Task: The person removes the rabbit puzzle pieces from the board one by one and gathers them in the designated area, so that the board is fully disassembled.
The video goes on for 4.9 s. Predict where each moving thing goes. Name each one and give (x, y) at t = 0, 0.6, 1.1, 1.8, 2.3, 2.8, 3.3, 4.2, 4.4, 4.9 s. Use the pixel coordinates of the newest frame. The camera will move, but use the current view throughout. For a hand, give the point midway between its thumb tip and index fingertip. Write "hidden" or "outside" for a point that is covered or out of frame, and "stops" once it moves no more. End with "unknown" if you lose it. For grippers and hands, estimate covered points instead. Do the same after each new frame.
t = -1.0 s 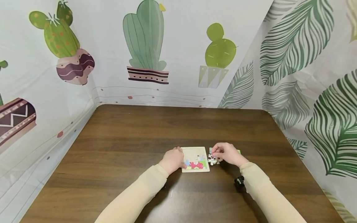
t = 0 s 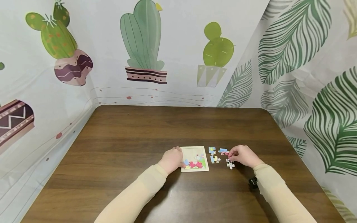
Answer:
right hand: (230, 159) (231, 158) (219, 158) (201, 158) (201, 159) (201, 158) (202, 157) (204, 156) (204, 156) (200, 156)

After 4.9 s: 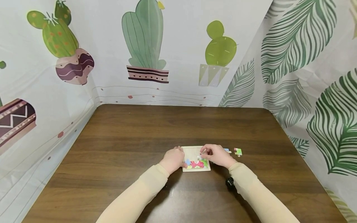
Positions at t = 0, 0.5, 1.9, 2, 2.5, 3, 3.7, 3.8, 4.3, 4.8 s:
white, pale blue and green edge puzzle piece: (201, 158) (201, 158) (215, 157) (218, 157) (233, 160) (244, 163) (242, 163) stops
right hand: (202, 156) (201, 160) (216, 154) (218, 154) (233, 157) (244, 161) (241, 160) (241, 159) (231, 158) (218, 158)

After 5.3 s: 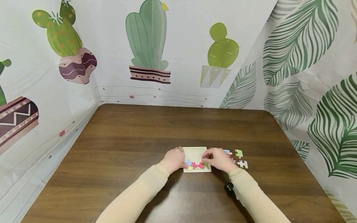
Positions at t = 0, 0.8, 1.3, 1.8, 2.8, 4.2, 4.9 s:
blue and yellow corner puzzle piece: (190, 165) (190, 165) (189, 164) (188, 164) (189, 164) (215, 171) (222, 175)
right hand: (203, 161) (191, 165) (190, 165) (191, 165) (189, 164) (215, 167) (222, 170)

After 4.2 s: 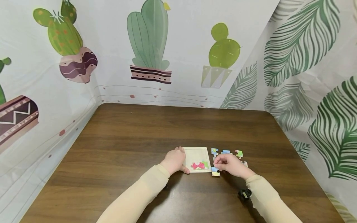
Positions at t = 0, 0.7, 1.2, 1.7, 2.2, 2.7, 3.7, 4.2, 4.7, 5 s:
blue and yellow corner puzzle piece: (215, 172) (222, 175) stops
mostly red edge puzzle piece: (197, 166) (197, 166) (197, 166) (197, 166) (197, 166) (195, 166) (195, 166) (197, 166) (203, 165) (208, 166)
right hand: (216, 167) (222, 171) (220, 169) (204, 165) (196, 164) (194, 166) (195, 166) (196, 163) (201, 162) (207, 164)

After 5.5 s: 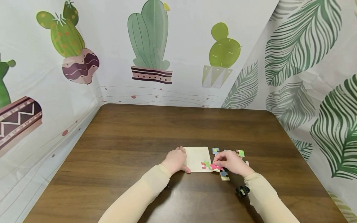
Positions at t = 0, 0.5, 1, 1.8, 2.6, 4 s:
mostly red edge puzzle piece: (217, 167) (229, 171) (237, 175) (237, 175) hidden hidden
right hand: (215, 165) (228, 168) (235, 172) (236, 171) (210, 160) (206, 164)

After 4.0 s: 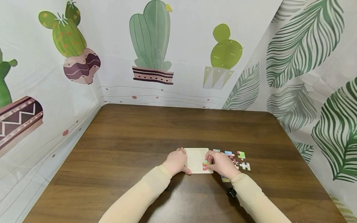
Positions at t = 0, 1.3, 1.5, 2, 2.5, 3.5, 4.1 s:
green and red corner puzzle piece: (206, 166) (216, 168) (219, 168) (233, 173) (243, 176) (251, 177) (251, 177)
right hand: (207, 165) (217, 163) (220, 164) (233, 168) (243, 171) (251, 173) (250, 173)

